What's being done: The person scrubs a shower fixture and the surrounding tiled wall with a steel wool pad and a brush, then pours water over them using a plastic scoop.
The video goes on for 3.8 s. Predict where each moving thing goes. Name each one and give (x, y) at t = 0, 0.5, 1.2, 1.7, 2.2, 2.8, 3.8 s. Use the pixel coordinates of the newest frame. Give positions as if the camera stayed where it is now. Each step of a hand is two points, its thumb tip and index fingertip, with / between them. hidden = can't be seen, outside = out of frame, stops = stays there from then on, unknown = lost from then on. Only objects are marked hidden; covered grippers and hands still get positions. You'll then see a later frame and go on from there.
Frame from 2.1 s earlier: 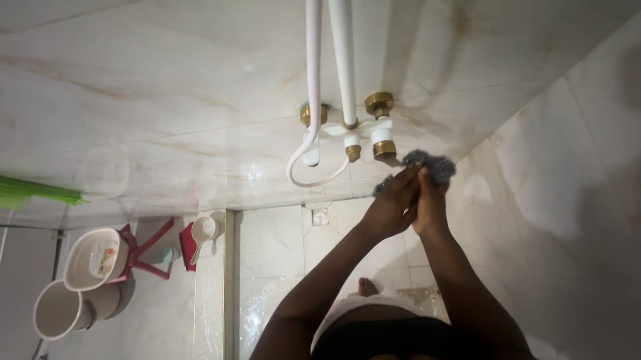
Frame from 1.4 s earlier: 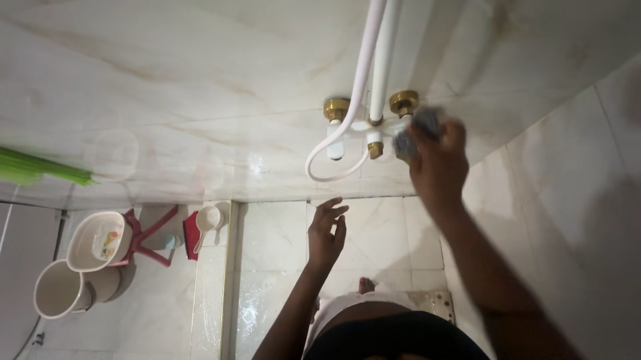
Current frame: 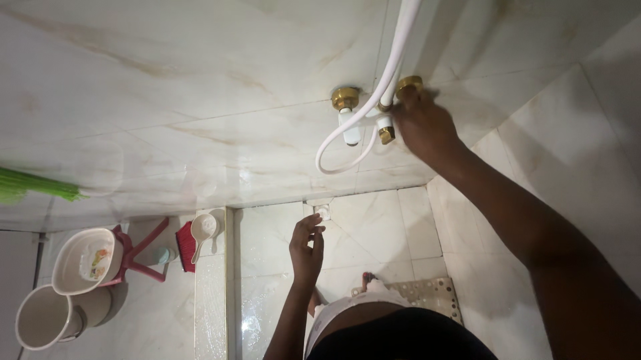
grey steel wool pad: (411, 102) (420, 162) (330, 219) (253, 253) (276, 239) (244, 270) (195, 283)
left hand: (318, 230)/(319, 220) (319, 230)/(320, 220) (320, 247)/(310, 223) (275, 284)/(252, 262) (296, 255)/(267, 240) (275, 285)/(252, 275) (194, 299)/(169, 284)
right hand: (404, 123)/(400, 116) (411, 175)/(411, 156) (336, 209)/(341, 198) (272, 235)/(261, 238) (281, 223)/(275, 228) (250, 252)/(253, 257) (196, 259)/(207, 265)

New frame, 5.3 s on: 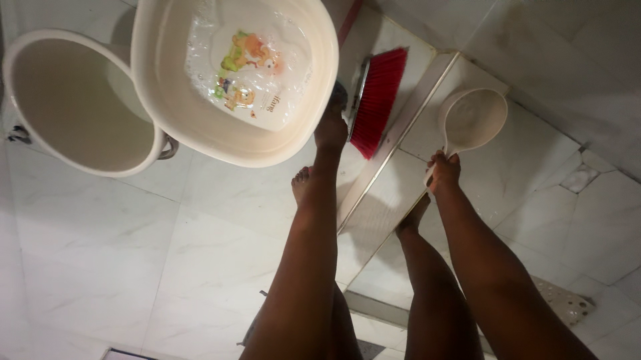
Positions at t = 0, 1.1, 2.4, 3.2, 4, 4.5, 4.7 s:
grey steel wool pad: (339, 96) hidden hidden hidden (324, 167) hidden hidden
white plastic scoop: (473, 120) (297, 105) (226, 102) (233, 129) (395, 273) (534, 337) outside
round cream bucket: (82, 104) (82, 104) (237, 92) (239, 148) (239, 148) hidden hidden
left hand: (336, 115)/(341, 97) (328, 167)/(304, 149) (258, 134)/(251, 130) (247, 155)/(251, 157) (351, 267)/(341, 263) (531, 312)/(532, 302) outside
right hand: (436, 151)/(441, 150) (354, 175)/(344, 169) (301, 112)/(312, 91) (317, 155)/(315, 139) (430, 255)/(426, 222) (548, 352)/(552, 306) outside

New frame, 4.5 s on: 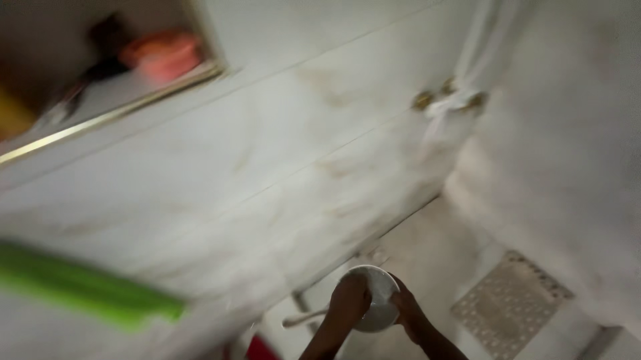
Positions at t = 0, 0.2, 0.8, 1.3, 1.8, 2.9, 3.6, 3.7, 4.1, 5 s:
white plastic scoop: (371, 298) (429, 252) (568, 96) outside outside (548, 37) (511, 88) (513, 84) (476, 129) (420, 157)
pale pink shower hose: (471, 72) (471, 72) (471, 72) (471, 72) (466, 43) (473, 49) (489, 84) (488, 85) (499, 94) (462, 138)
left hand: (366, 292)/(365, 288) (401, 258)/(400, 255) (487, 160)/(471, 151) outside outside (487, 59)/(490, 47) (454, 98)/(459, 95) (457, 95)/(458, 96) (423, 147)/(423, 149) (374, 192)/(380, 191)
right hand: (393, 295)/(388, 278) (424, 258)/(419, 247) (515, 125)/(492, 143) outside (454, 24)/(445, 29) (450, 102)/(445, 108) (450, 125)/(444, 127) (457, 126)/(449, 125) (450, 146)/(450, 144) (474, 186)/(474, 195)

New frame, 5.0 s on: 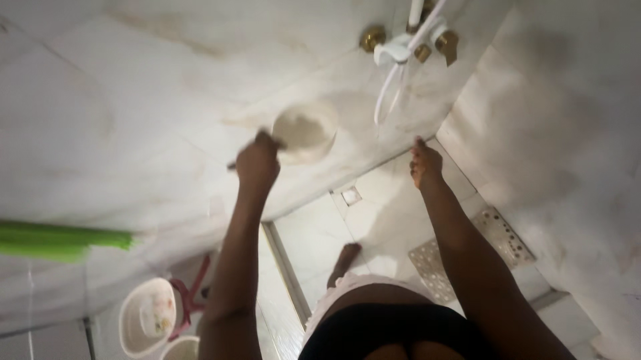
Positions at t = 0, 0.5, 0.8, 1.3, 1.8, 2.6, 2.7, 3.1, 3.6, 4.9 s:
white plastic scoop: (303, 133) (261, 188) (245, 205) outside (212, 357) outside stops
white basin with cartoon print: (149, 317) (149, 317) (149, 317) (149, 317) (149, 317) (149, 317) (149, 317) (149, 317) (149, 317) (232, 227)
red bristle brush: hidden hidden (201, 296) (201, 296) (201, 296) (201, 296) (202, 286) (213, 260) (217, 260) outside
left hand: (270, 150)/(281, 149) (238, 187)/(237, 189) (226, 203)/(222, 205) outside (268, 336)/(268, 333) (239, 315)/(243, 316) (254, 299)/(256, 298) (278, 274)/(279, 267) (275, 273)/(276, 266) (217, 316)/(213, 310)
right hand: (416, 140)/(413, 151) (383, 189)/(383, 193) (343, 209)/(343, 211) (274, 284)/(277, 286) (268, 304)/(273, 298) (281, 246)/(282, 238) (274, 237)/(274, 225) (276, 205)/(279, 205) (275, 202)/(282, 202) (233, 259)/(236, 255)

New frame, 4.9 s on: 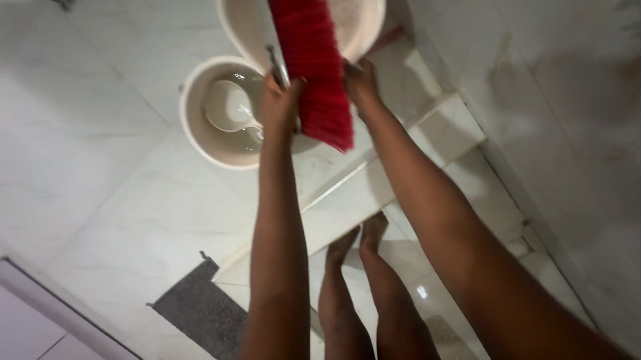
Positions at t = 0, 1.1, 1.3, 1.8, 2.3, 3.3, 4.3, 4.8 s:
white basin with cartoon print: (322, 24) outside (299, 12) (299, 13) outside outside outside outside
red bristle brush: (309, 65) hidden outside outside hidden hidden hidden hidden
left hand: (303, 79)/(293, 65) (267, 97)/(265, 66) (252, 90)/(257, 59) (267, 97)/(269, 74) outside unknown
right hand: (347, 56)/(344, 56) (356, 116)/(363, 102) (357, 122)/(364, 110) (340, 124)/(347, 115) (404, 130)/(409, 127) (554, 175)/(544, 172) (595, 120)/(556, 130) (592, 127)/(555, 142)

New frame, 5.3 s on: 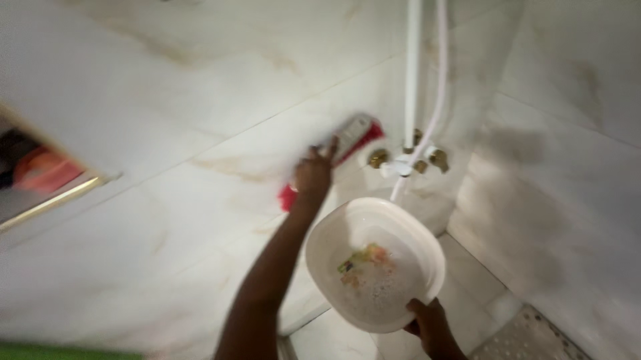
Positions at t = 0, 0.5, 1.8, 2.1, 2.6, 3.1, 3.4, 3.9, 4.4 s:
white basin with cartoon print: (375, 265) (372, 265) (386, 286) (397, 292) (390, 291) (394, 293) (394, 297) (393, 301) (398, 296)
red bristle brush: (334, 156) (154, 110) (317, 107) (359, 148) (381, 154) (378, 163) (367, 179) (296, 133) (256, 201)
left hand: (320, 158)/(331, 131) (171, 162)/(130, 142) (302, 119)/(293, 93) (333, 177)/(342, 144) (368, 170)/(375, 146) (363, 179)/(372, 155) (343, 208)/(345, 188) (289, 174)/(279, 154) (222, 234)/(220, 223)
right hand: (412, 301)/(413, 291) (406, 301)/(410, 293) (423, 327)/(423, 316) (433, 332)/(434, 321) (433, 336)/(435, 323) (437, 334)/(437, 320) (436, 339)/(438, 327) (435, 341)/(441, 327) (436, 336)/(441, 321)

